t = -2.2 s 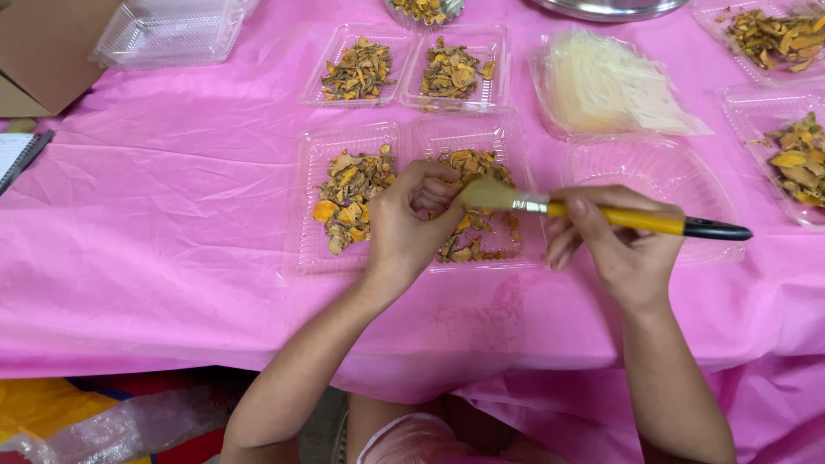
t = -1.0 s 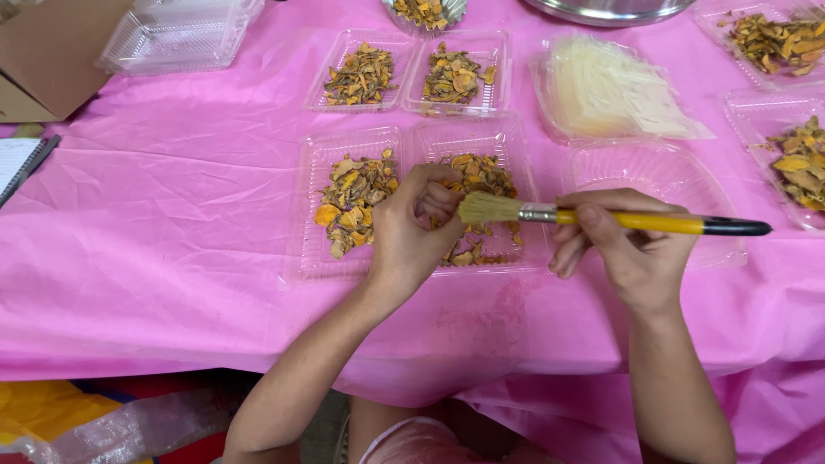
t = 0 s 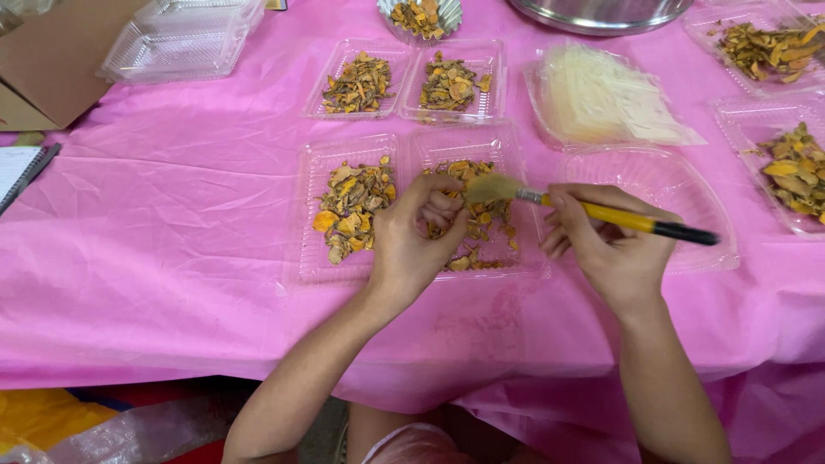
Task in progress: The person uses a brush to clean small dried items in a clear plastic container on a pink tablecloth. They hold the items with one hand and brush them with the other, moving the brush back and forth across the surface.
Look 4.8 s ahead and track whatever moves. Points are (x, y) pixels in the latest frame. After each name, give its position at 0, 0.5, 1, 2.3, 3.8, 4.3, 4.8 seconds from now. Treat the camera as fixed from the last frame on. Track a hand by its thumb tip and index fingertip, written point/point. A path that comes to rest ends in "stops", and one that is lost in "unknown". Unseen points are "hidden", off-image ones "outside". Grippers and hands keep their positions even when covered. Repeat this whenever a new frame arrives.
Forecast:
yellow-handled paintbrush: (593, 211) (614, 208) (600, 222) (610, 210) (603, 249) (605, 220) (606, 235)
right hand: (554, 199)/(550, 192) (576, 193)/(571, 191) (564, 214)/(546, 208) (570, 192)/(571, 181) (568, 244)/(551, 233) (568, 202)/(567, 195) (579, 230)/(559, 222)

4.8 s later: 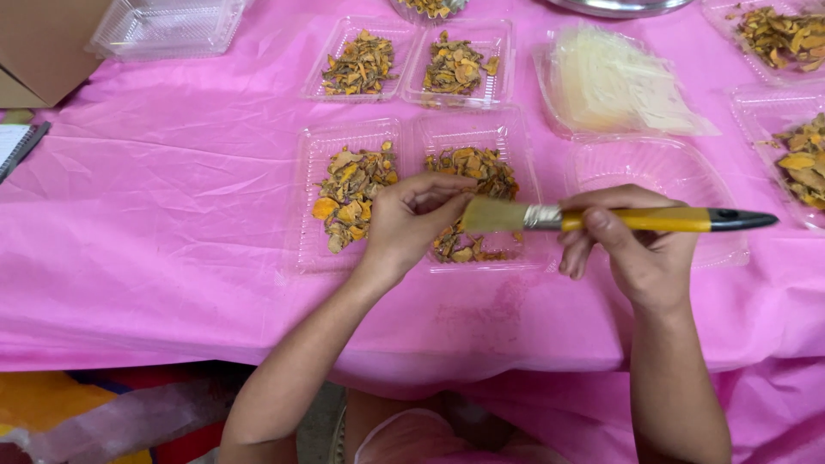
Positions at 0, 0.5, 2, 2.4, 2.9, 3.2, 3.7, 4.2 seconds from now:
yellow-handled paintbrush: (620, 219) (622, 217) (614, 204) (615, 196) (625, 196) (630, 193) (613, 199) (795, 173)
small brownish dried slice: (480, 191) (480, 193) (483, 200) (483, 199) (480, 202) (488, 199) (481, 202) (599, 197)
left hand: (469, 198)/(473, 182) (469, 201)/(475, 187) (467, 203)/(476, 202) (469, 203)/(480, 206) (464, 207)/(482, 214) (468, 199)/(482, 205) (470, 196)/(474, 196) (606, 193)/(590, 188)
right hand: (592, 213)/(571, 205) (589, 210)/(570, 198) (579, 193)/(566, 187) (577, 183)/(564, 184) (600, 181)/(576, 186) (595, 175)/(576, 181) (578, 188)/(562, 188) outside/(793, 163)

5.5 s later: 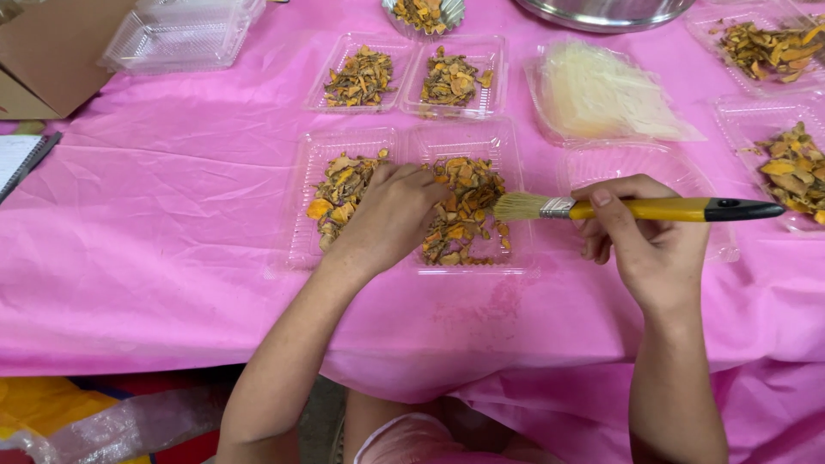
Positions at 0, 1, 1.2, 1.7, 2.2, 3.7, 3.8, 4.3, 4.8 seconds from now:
yellow-handled paintbrush: (638, 209) (616, 205) (616, 204) (592, 226) (616, 225) (615, 228) (602, 241) (614, 239) (618, 226)
orange-tan dried slice: hidden hidden (441, 202) (470, 193) (479, 198) (478, 203) (481, 203) (476, 202) (474, 205)
left hand: (425, 206)/(444, 207) (445, 194)/(439, 191) (429, 205)/(442, 194) (461, 195)/(473, 183) (469, 202)/(470, 179) (470, 202)/(463, 179) stops
right hand: (598, 189)/(585, 195) (581, 187)/(568, 194) (581, 189)/(566, 193) (555, 214)/(544, 214) (588, 212)/(569, 210) (577, 214)/(568, 205) (568, 236)/(551, 226) (574, 221)/(562, 212) (584, 212)/(571, 198)

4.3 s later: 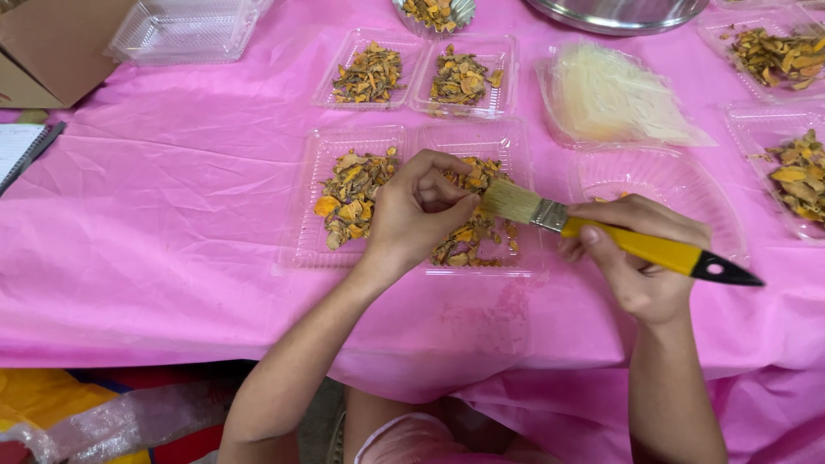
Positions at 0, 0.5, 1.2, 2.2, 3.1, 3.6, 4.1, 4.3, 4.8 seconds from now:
yellow-handled paintbrush: (621, 240) (626, 227) (621, 233) (634, 225) (616, 241) (628, 226) (623, 227) (632, 231) (641, 223)
right hand: (582, 221)/(570, 212) (592, 213)/(579, 198) (590, 228)/(572, 217) (603, 213)/(586, 201) (589, 238)/(565, 227) (597, 218)/(580, 202) (591, 220)/(575, 209) (600, 223)/(583, 206) (608, 212)/(593, 197)

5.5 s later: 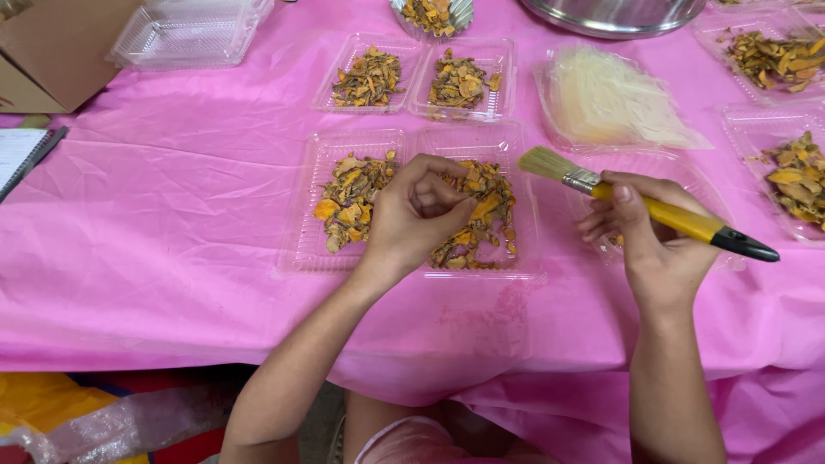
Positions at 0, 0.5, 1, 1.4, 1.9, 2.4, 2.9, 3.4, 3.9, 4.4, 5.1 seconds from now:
yellow-handled paintbrush: (648, 208) (641, 212) (632, 227) (592, 263) (604, 247) (615, 239) (625, 215) (610, 227) (610, 231) (623, 239) (610, 256)
orange-tan dried slice: (485, 206) (491, 199) (479, 196) (489, 203) (499, 225) (495, 215) (488, 212) (482, 201) stops
left hand: (472, 204)/(464, 177) (481, 205)/(480, 187) (474, 209)/(471, 172) (479, 212)/(474, 200) (492, 230)/(494, 221) (489, 224)/(487, 215) (479, 216)/(473, 207) (472, 210)/(469, 198) (475, 215)/(478, 201) (477, 205)/(471, 200) (471, 207)/(470, 202)
right hand: (620, 188)/(610, 178) (618, 195)/(595, 188) (605, 216)/(588, 201) (564, 269)/(543, 249) (576, 242)/(555, 233) (583, 230)/(565, 225) (593, 192)/(591, 188) (581, 218)/(568, 205) (584, 225)/(565, 213) (611, 234)/(586, 222) (587, 251)/(564, 235)

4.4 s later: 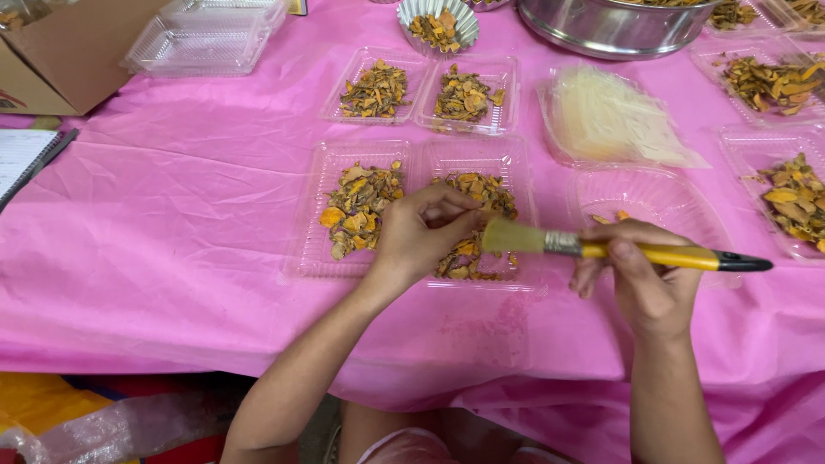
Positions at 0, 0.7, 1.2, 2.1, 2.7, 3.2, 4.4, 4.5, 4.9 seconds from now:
yellow-handled paintbrush: (627, 251) (613, 267) (611, 243) (619, 248) (622, 240) (627, 241) stops
right hand: (614, 246)/(590, 234) (591, 263)/(569, 246) (583, 229)/(574, 220) (601, 242)/(583, 229) (599, 229)/(581, 224) (609, 232)/(590, 221) (602, 224)/(591, 219) (612, 246)/(593, 229) (615, 237)/(594, 225)

